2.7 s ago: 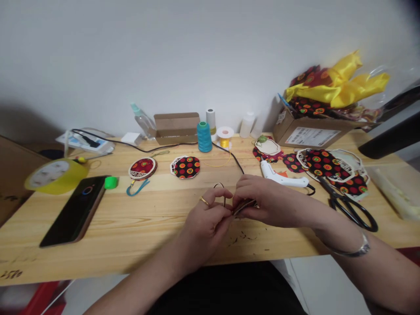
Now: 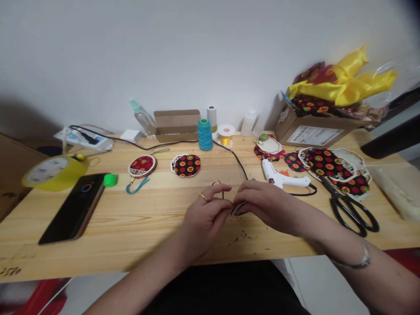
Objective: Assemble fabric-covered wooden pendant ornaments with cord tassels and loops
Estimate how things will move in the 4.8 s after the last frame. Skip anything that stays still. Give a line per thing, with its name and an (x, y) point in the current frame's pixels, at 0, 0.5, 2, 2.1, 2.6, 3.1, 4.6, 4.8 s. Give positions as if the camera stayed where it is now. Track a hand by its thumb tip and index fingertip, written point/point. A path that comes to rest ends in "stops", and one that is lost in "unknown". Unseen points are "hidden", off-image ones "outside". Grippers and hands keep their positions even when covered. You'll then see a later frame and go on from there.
red fabric pendant with wooden lattice and yellow loop: (239, 208) (237, 207) (239, 209) (239, 209) (241, 205) (248, 194) (241, 177) (241, 178)
round wooden ring: (217, 192) (217, 192) (221, 195) (222, 195) (221, 192) (214, 196) (228, 172) (227, 174)
left hand: (227, 207)/(235, 207) (227, 205)/(236, 204) (228, 210)/(237, 209) (228, 210)/(238, 209) (235, 211)/(237, 200) (214, 186)/(211, 175) (219, 171)/(216, 170) (219, 171)/(215, 170)
right hand: (242, 207)/(235, 210) (243, 205)/(230, 205) (248, 206)/(238, 213) (247, 206)/(237, 214) (245, 203)/(238, 207) (248, 191)/(244, 191) (247, 166)/(246, 164) (247, 168)/(245, 165)

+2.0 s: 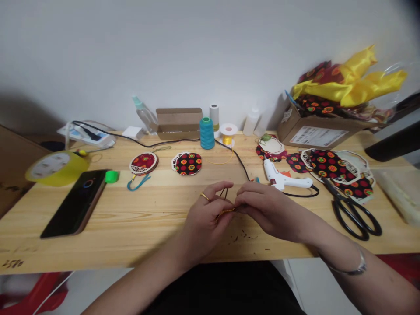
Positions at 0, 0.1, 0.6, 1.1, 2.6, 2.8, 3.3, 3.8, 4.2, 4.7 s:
red fabric pendant with wooden lattice and yellow loop: (240, 208) (240, 208) (242, 205) (249, 193) (243, 177) (242, 178) (238, 181) stops
round wooden ring: (222, 194) (223, 194) (222, 191) (215, 195) (229, 171) (228, 173) (233, 174) stops
left hand: (229, 210)/(238, 208) (228, 210)/(239, 209) (236, 210)/(239, 199) (215, 185)/(212, 173) (220, 170)/(217, 169) (220, 170)/(217, 169) (227, 172)/(227, 169) (225, 173)/(228, 170) (232, 180)/(230, 171) (230, 178)/(230, 171)
right hand: (249, 206)/(239, 213) (248, 206)/(238, 213) (246, 203)/(238, 206) (249, 190)/(245, 191) (249, 166)/(248, 163) (249, 168)/(247, 164) (242, 171)/(241, 166) stops

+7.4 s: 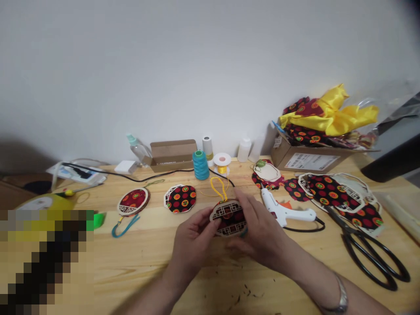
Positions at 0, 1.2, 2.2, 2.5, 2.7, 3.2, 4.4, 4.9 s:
red fabric pendant with wooden lattice and yellow loop: (229, 219) (231, 218) (230, 216) (230, 216) (230, 217) (230, 217) (237, 225) (236, 223)
left hand: (222, 219)/(222, 207) (221, 223)/(224, 211) (216, 223)/(221, 213) (217, 223)/(221, 213) (217, 225)/(221, 213) (216, 226)/(218, 211) (220, 246)/(235, 237) (220, 239)/(235, 229)
right hand: (228, 238)/(236, 192) (246, 209)/(239, 214) (248, 212)/(237, 205) (249, 215)/(240, 205) (250, 214)/(239, 206) (250, 215)/(239, 207) (243, 213)/(248, 223) (242, 210)/(245, 219)

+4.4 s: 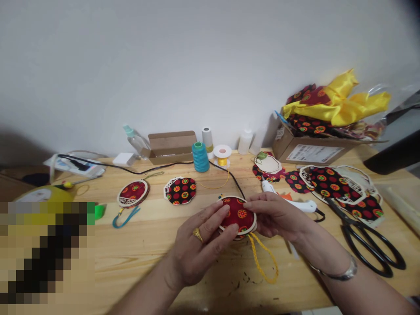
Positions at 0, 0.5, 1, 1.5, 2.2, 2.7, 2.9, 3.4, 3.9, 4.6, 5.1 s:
red fabric pendant with wooden lattice and yellow loop: (237, 216) (236, 214) (234, 205) (231, 212) (228, 211) (231, 230) stops
round wooden ring: (237, 215) (236, 212) (234, 203) (231, 211) (228, 210) (231, 229) stops
left hand: (220, 236)/(235, 228) (220, 229)/(235, 219) (205, 196)/(217, 193) (222, 209)/(225, 207) (221, 209)/(222, 202) (226, 224)/(226, 224) (222, 221)/(222, 223) (219, 222)/(220, 224) (218, 222)/(217, 216) (217, 216)/(213, 213) (214, 211)/(218, 202)
right hand: (243, 204)/(248, 214) (243, 201)/(245, 210) (243, 198)/(250, 208) (238, 204)/(243, 213) (239, 209)/(234, 210) (256, 184)/(233, 181) (243, 191)/(241, 178) (231, 208)/(235, 206) (234, 187)/(229, 180) (244, 235)/(234, 206) (239, 242)/(227, 212)

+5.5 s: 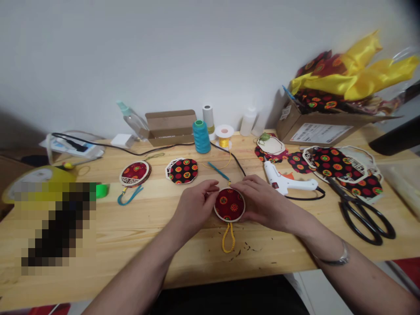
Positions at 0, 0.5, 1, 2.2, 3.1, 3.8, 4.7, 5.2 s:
round wooden ring: (230, 205) (230, 204) (230, 204) (230, 204) (231, 204) (232, 183) (285, 151) (260, 148)
left hand: (220, 191)/(219, 183) (231, 220)/(231, 183) (232, 219)/(232, 183) (228, 219)/(231, 183) (229, 223)/(231, 182) (229, 206)/(215, 157) (223, 209)/(228, 176) (224, 203)/(226, 178)
right hand: (239, 217)/(227, 189) (239, 217)/(227, 187) (240, 219)/(230, 184) (253, 194)/(243, 175) (255, 198)/(240, 178) (250, 192)/(240, 175) (289, 145)/(292, 154) (297, 140)/(291, 142)

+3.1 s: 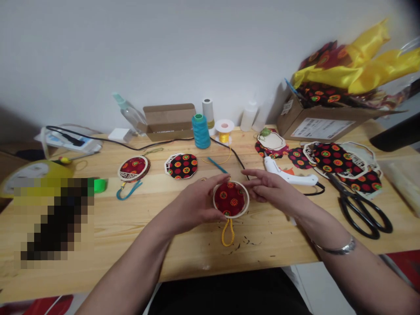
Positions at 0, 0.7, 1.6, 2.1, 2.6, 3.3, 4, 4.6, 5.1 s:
round wooden ring: (231, 199) (232, 178) (286, 145) (260, 143) stops
scalloped wooden outline frame: (272, 140) (272, 140) (272, 140) (272, 140) (272, 140) (271, 139) (290, 134) (238, 190) (229, 196)
left hand: (229, 217)/(231, 177) (229, 200)/(215, 151) (223, 204)/(228, 172) (223, 198)/(226, 173) (220, 190)/(222, 172) (220, 189)/(225, 175) (213, 181)/(218, 169) (206, 169)/(214, 169) (210, 185)/(211, 181)
right hand: (255, 193)/(240, 173) (250, 187)/(240, 171) (290, 140)/(293, 149) (298, 135)/(292, 138) (323, 162)/(321, 164) (279, 140)/(283, 151) (304, 126)/(302, 129) (253, 176)/(258, 185) (240, 186)/(238, 184)

